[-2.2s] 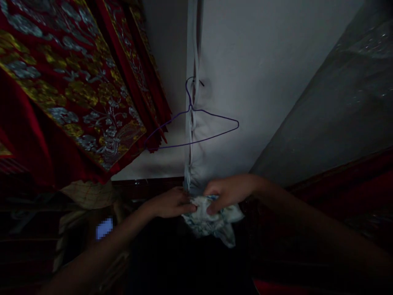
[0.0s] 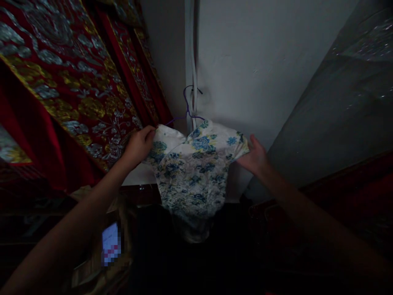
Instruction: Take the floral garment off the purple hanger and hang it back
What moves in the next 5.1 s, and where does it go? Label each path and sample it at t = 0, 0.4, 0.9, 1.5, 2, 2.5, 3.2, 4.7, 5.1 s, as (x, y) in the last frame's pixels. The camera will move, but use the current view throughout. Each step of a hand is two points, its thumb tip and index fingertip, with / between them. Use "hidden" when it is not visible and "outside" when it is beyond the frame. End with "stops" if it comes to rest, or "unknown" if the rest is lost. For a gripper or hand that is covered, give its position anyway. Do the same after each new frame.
white and blue floral garment: (194, 174) (203, 159) (146, 227) (197, 173) (185, 177) (181, 176) (197, 167) (207, 211) (194, 211)
purple wire hanger: (193, 125) (170, 122) (166, 167) (215, 122) (198, 133) stops
left hand: (155, 132)/(158, 135) (165, 121)/(158, 125) (189, 132)/(209, 155) (155, 157)/(172, 170) (174, 189)/(172, 184) (170, 202)/(159, 195) (202, 198)/(207, 199) (205, 194)/(209, 195) (185, 189)/(192, 183)
right hand: (251, 127)/(227, 136) (258, 107)/(224, 122) (194, 173)/(199, 143) (239, 144)/(246, 123) (216, 178)/(217, 166) (200, 194)/(200, 209) (209, 124)/(208, 136) (216, 183)/(197, 191) (195, 187)/(192, 184)

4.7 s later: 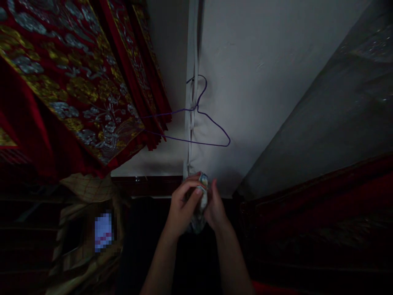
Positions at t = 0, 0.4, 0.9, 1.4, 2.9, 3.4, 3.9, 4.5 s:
white and blue floral garment: (200, 203) (187, 203) (182, 188) (197, 183) (195, 165) (212, 168) (157, 200) (189, 162)
purple wire hanger: (194, 125) (194, 125) (194, 125) (194, 125) (197, 118) (214, 102) (157, 171) (184, 101)
left hand: (199, 187)/(203, 188) (179, 181)/(187, 176) (155, 184)/(151, 190) (153, 165)/(152, 172) (161, 124)/(164, 122) (179, 104)/(188, 108) (164, 169)/(164, 174) (160, 142)/(164, 131)
right hand: (211, 177)/(192, 183) (189, 179)/(187, 176) (205, 147)/(204, 150) unknown

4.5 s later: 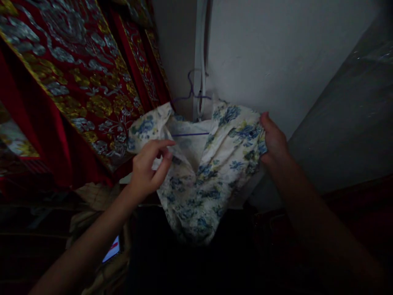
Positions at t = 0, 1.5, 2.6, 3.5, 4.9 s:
white and blue floral garment: (198, 172) (196, 181) (201, 170) (210, 163) (176, 201)
purple wire hanger: (193, 113) (201, 131) stops
left hand: (170, 154)/(174, 144) (213, 210)/(221, 210) (197, 126)/(187, 120) (194, 158)/(186, 154) (137, 166)/(141, 167)
right hand: (261, 111)/(243, 116) (215, 216)/(216, 219) (202, 203)/(207, 208) (262, 114)/(254, 125) (212, 185)/(212, 184)

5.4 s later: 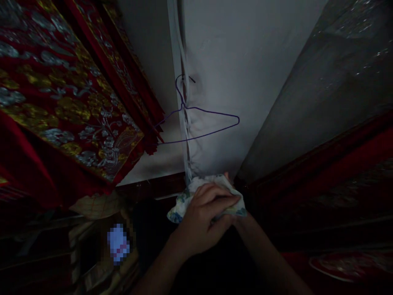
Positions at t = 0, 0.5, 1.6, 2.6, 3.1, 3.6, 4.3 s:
white and blue floral garment: (206, 190) (225, 204) (185, 173) (194, 164) (195, 162) (193, 157) (194, 166)
purple wire hanger: (189, 123) (189, 123) (189, 123) (189, 123) (187, 121) (166, 127) (214, 123)

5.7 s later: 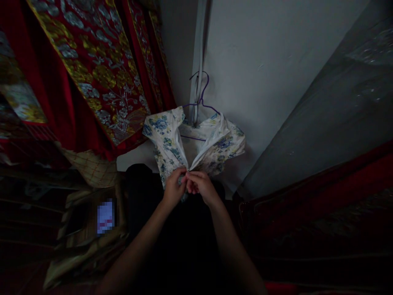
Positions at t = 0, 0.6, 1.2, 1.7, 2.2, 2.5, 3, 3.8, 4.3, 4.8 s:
white and blue floral garment: (190, 152) (189, 145) (189, 150) (190, 156) (194, 176) (196, 161) (183, 166) (183, 160) (197, 155) (197, 152)
left hand: (187, 177)/(190, 174) (197, 155)/(198, 148) (150, 94)/(153, 98) (162, 147)/(160, 149) (199, 147)/(201, 148) (187, 175)/(185, 177) (157, 153)/(152, 158) (172, 121)/(177, 118) (167, 108)/(176, 105) (163, 111)/(165, 108)
right hand: (187, 172)/(184, 182) (205, 110)/(201, 118) (197, 145)/(195, 153) (191, 162)/(190, 172) (199, 154)/(187, 152) (200, 136)/(200, 130) (209, 140)/(214, 145) (215, 147)/(213, 149) (246, 124)/(244, 129) (246, 119)/(235, 127)

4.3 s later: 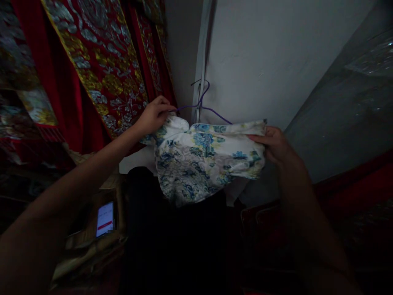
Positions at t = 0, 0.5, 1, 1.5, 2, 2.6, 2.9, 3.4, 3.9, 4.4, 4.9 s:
white and blue floral garment: (198, 160) (197, 157) (198, 152) (198, 166) (193, 165) (154, 180) (152, 164) (187, 143) (198, 156) (192, 154) (195, 156)
purple wire hanger: (200, 118) (199, 118) (212, 104) (195, 123) (192, 127) (161, 145) (153, 133) (199, 95) (197, 122) stops
left hand: (169, 113)/(178, 111) (166, 116)/(167, 113) unknown
right hand: (245, 130)/(244, 135) (245, 126)/(235, 132) (253, 132)/(250, 137) (254, 150)/(248, 154) (244, 154)/(237, 160) (213, 147)/(212, 133) (210, 131)/(209, 133) (254, 108)/(249, 115) (237, 155)/(232, 154) (190, 180)/(192, 176) (192, 179)/(192, 182)

